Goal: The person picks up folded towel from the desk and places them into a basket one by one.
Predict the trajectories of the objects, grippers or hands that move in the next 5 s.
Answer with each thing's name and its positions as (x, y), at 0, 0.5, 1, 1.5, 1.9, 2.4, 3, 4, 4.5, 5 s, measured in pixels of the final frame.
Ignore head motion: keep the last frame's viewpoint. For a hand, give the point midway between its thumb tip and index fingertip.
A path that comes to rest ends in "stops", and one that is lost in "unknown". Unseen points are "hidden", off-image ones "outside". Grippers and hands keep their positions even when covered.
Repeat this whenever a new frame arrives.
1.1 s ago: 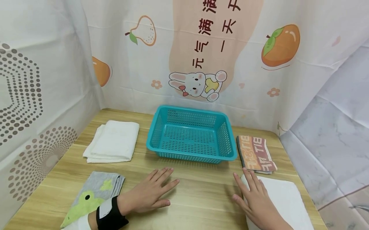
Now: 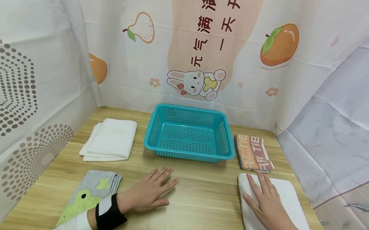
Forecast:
right hand: (250, 186) (255, 187) (260, 190) (263, 190) (265, 191) (268, 192) (271, 193) (277, 198) (279, 200) (281, 200)

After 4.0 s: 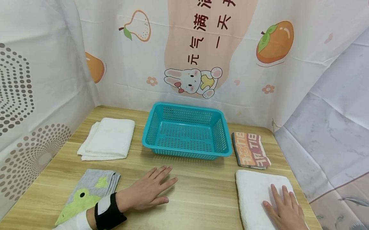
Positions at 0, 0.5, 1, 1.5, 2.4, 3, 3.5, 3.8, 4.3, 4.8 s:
right hand: (274, 193) (275, 195) (277, 195) (278, 196) (280, 195) (285, 199) (290, 200) (292, 200) (292, 199) (295, 200)

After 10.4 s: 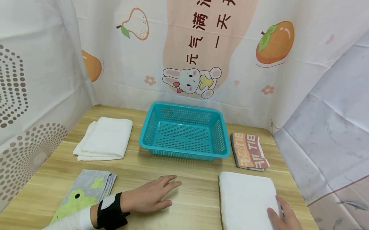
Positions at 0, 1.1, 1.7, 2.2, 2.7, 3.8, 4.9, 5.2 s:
thick folded white towel: (250, 203) (246, 203) (245, 204) (245, 203) (245, 204) (244, 204) (241, 204) (239, 203)
left hand: (180, 195) (181, 199) (187, 203) (191, 203) (190, 199) (194, 202) (199, 201) (202, 201)
right hand: (277, 205) (275, 206) (277, 205) (276, 205) (274, 204) (273, 204) (270, 205) (268, 205)

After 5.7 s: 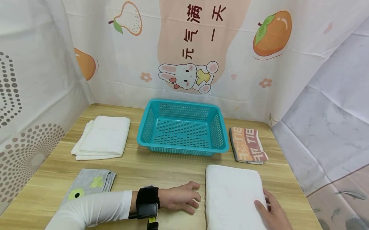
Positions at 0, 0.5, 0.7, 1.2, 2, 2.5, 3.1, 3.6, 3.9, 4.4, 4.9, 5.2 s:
thick folded white towel: (235, 196) (232, 196) (230, 196) (228, 196) (226, 195) (223, 196) (219, 196) (217, 196) (216, 196) (213, 195) (210, 195) (208, 195)
left hand: (203, 196) (204, 196) (204, 196) (205, 196) (204, 195) (205, 193) (207, 199) (204, 198) (203, 198) (200, 198) (197, 197) (195, 197)
right hand: (264, 197) (260, 196) (259, 195) (256, 195) (253, 196) (246, 199) (243, 199) (241, 199) (239, 200) (236, 198) (233, 197) (231, 198)

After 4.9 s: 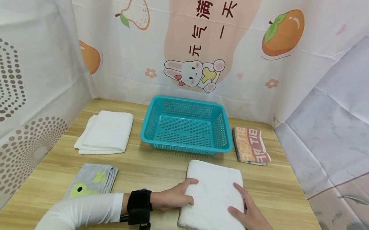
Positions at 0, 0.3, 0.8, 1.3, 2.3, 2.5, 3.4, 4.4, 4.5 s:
thick folded white towel: (212, 194) (211, 194) (207, 193) (204, 193) (203, 193) (203, 193) (203, 194) stops
left hand: (200, 195) (198, 196) (195, 193) (192, 193) (190, 196) (190, 197) stops
right hand: (235, 197) (233, 197) (230, 195) (227, 195) (225, 194) (225, 195) (222, 199) stops

